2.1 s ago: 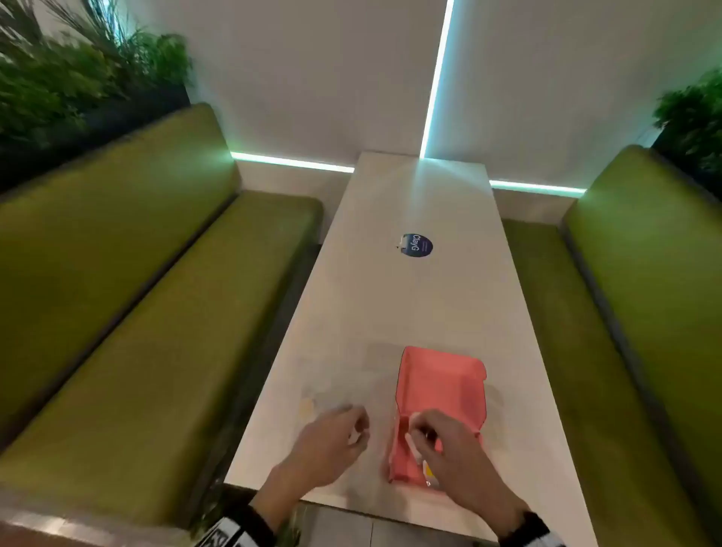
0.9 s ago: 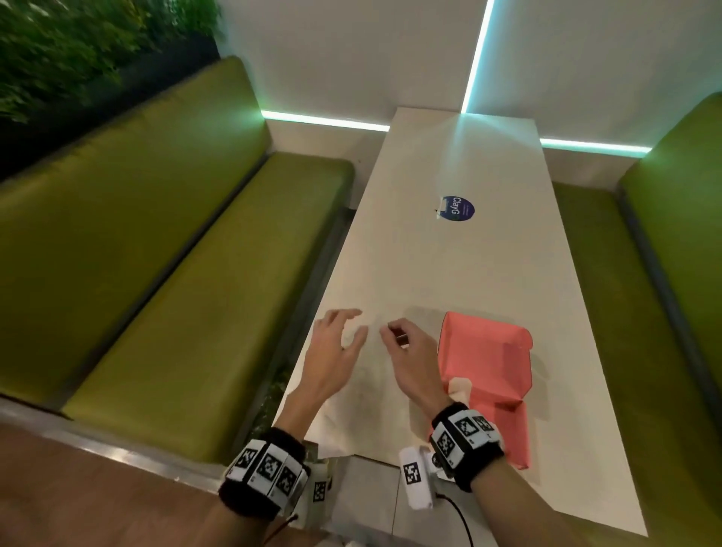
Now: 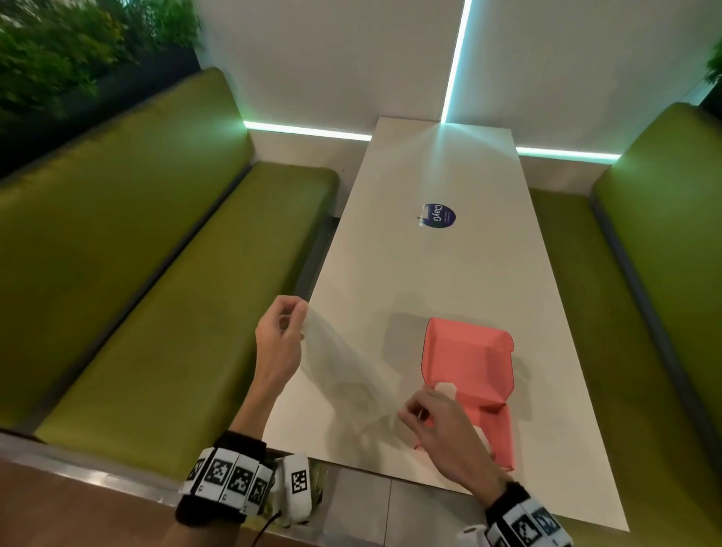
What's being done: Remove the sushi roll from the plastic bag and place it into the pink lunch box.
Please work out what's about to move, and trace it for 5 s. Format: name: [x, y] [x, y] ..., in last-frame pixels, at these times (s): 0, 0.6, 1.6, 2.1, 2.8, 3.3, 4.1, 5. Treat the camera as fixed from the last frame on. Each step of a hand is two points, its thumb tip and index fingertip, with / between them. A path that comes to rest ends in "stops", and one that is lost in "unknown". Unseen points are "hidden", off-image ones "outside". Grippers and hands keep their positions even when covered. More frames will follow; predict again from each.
translucent plastic bag: [347, 381] [352, 403] [348, 414] [348, 412] [358, 399] [368, 397] [332, 388] [332, 388]
left hand: [302, 304]/[308, 310] [337, 354]/[332, 359] [324, 377]/[327, 388] [326, 375]/[330, 383] [339, 372]/[345, 349] [363, 404]/[359, 370] [421, 435]/[435, 421] [441, 456]/[438, 449]
right hand: [399, 414]/[409, 426] [342, 376]/[348, 377] [351, 387]/[334, 375] [344, 380]/[338, 373] [367, 376]/[358, 381] [403, 372]/[399, 375] [439, 417]/[430, 414] [448, 390]/[447, 393]

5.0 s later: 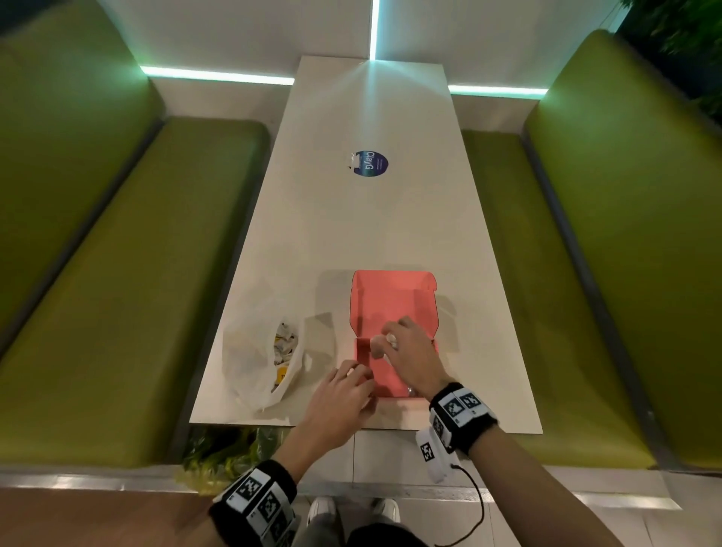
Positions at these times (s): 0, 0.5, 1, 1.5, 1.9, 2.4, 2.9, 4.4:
small white wrapped sushi roll: [379, 347] [382, 329] [379, 326] [376, 355] [365, 344] stops
small white wrapped sushi roll: hidden [401, 359] [401, 359] [401, 359] [401, 359] [401, 359] [395, 360] [382, 346]
left hand: [376, 401]/[375, 394] [381, 320]/[387, 323] [369, 315]/[374, 319] [363, 379]/[347, 348] [363, 378]/[355, 351] [366, 377]/[366, 344] [361, 382]/[360, 351] [374, 346]/[375, 329]
right hand: [380, 338]/[380, 341] [387, 316]/[392, 318] [383, 326]/[383, 325] [381, 355]/[384, 362] [372, 350]/[371, 359] [423, 342]/[419, 341] [403, 350]/[407, 353] [389, 349]/[393, 356]

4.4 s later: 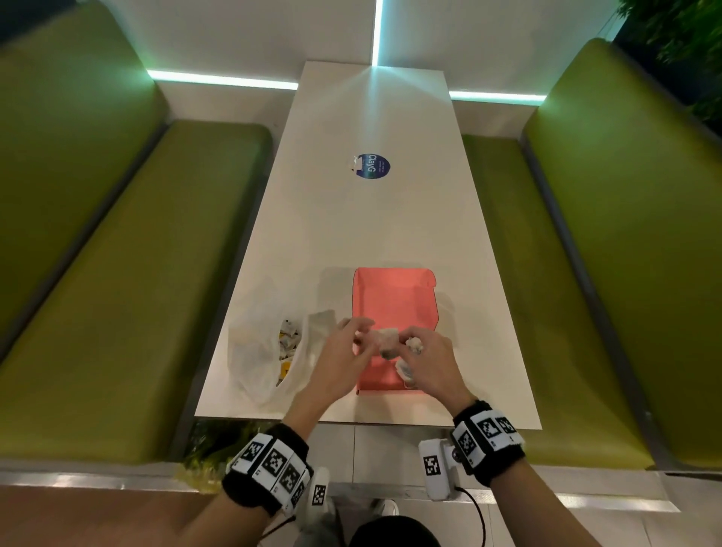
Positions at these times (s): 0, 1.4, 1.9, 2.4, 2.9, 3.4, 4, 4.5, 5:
small white wrapped sushi roll: [385, 341] [370, 343] stops
wrapped sushi roll with yellow label: [413, 371] [413, 371] [403, 369] [402, 334] [392, 333] [384, 352] [374, 348] stops
left hand: [377, 341]/[378, 324] [374, 381]/[378, 368] [375, 385]/[368, 366] [402, 330]/[402, 327] [387, 324]/[388, 324] [373, 363]/[368, 333] [369, 374]/[374, 355] [364, 382]/[375, 351] [368, 380]/[373, 345]
right hand: [392, 344]/[395, 351] [415, 353]/[407, 349] [413, 360]/[410, 353] [405, 332]/[403, 330] [396, 342]/[395, 338] [385, 358]/[389, 362] [372, 359]/[374, 358] [427, 348]/[421, 344] [426, 362]/[417, 356]

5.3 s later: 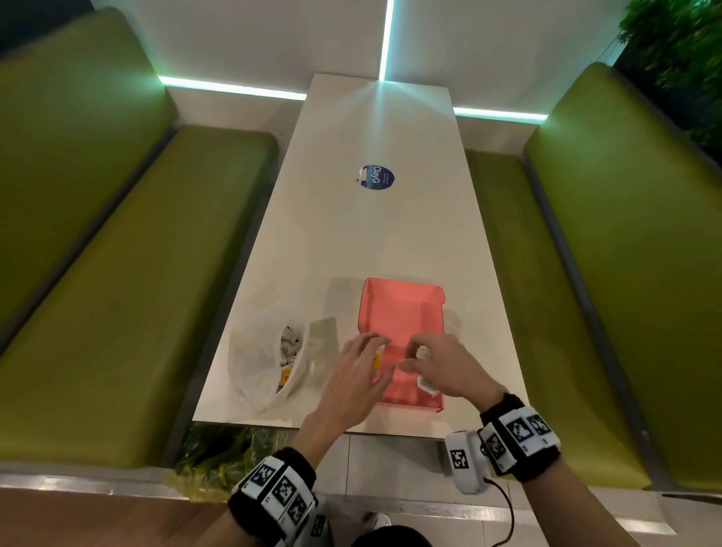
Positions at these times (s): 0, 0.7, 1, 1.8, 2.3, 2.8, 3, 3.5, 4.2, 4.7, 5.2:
small white wrapped sushi roll: [424, 381] [402, 335] [402, 341] [373, 368] [373, 362] [373, 365] stops
wrapped sushi roll with yellow label: hidden [417, 380] [421, 381] [385, 396] [388, 393] [401, 359] [400, 359] [386, 334] [386, 323] [392, 316] [378, 319]
left hand: [395, 366]/[392, 343] [394, 327]/[397, 325] [394, 334]/[395, 329] [362, 389]/[362, 379] [361, 387]/[371, 369] [400, 352]/[399, 355] [398, 352]/[396, 357] [375, 322]/[377, 319] [377, 325]/[377, 322] [394, 326]/[391, 320] [373, 316]/[371, 313]
right hand: [400, 363]/[408, 363] [404, 345]/[403, 347] [407, 352]/[407, 356] [383, 384]/[385, 385] [375, 372]/[383, 374] [399, 333]/[401, 339] [400, 337]/[400, 345] [413, 343]/[410, 341] [395, 328]/[393, 329] [388, 334]/[388, 329] [386, 320]/[383, 319]

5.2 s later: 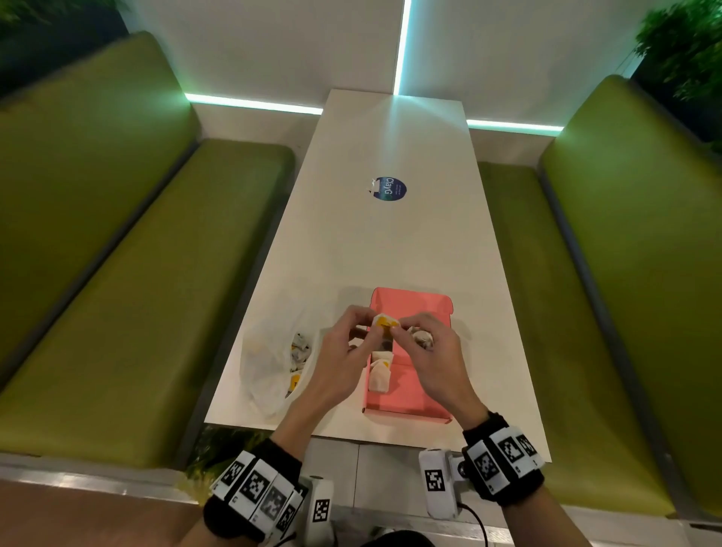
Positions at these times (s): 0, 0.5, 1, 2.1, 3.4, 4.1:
wrapped sushi roll with yellow label: [386, 327] [381, 332] [379, 324] [388, 342] [377, 383] [379, 382]
left hand: [380, 324]/[379, 321] [372, 328]/[376, 331] [373, 331]/[377, 320] [390, 335]/[391, 331] [365, 397]/[377, 389] [370, 393]/[378, 367]
right hand: [393, 328]/[391, 328] [397, 336]/[395, 341] [392, 348]/[384, 350] [395, 345]/[393, 344] [384, 388]/[388, 388] [383, 370]/[396, 383]

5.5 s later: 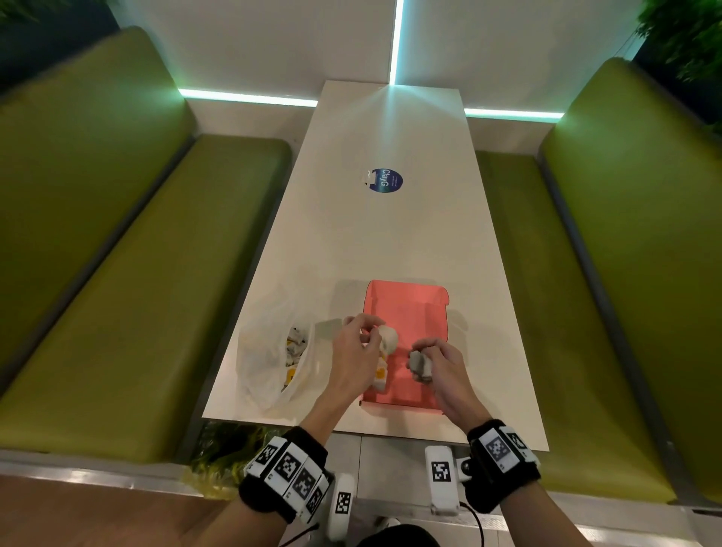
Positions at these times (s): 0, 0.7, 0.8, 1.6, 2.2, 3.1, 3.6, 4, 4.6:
small white wrapped sushi roll: [387, 339] [386, 331] [387, 326] [369, 310] [395, 366] [383, 345] [383, 367] [373, 380] [375, 382]
left hand: [374, 327]/[386, 325] [382, 327]/[374, 320] [378, 322]/[372, 322] [370, 315]/[368, 297] [393, 373]/[400, 354] [381, 342]/[387, 332] [384, 370]/[373, 359] [365, 385]/[364, 376] [390, 417]/[373, 403]
right hand: [427, 351]/[413, 351] [394, 336]/[391, 338] [385, 343]/[383, 340] [375, 362]/[368, 391] [403, 330]/[412, 346] [391, 333]/[395, 310] [391, 358]/[391, 359] [376, 382]/[374, 381] [379, 379]/[371, 371]

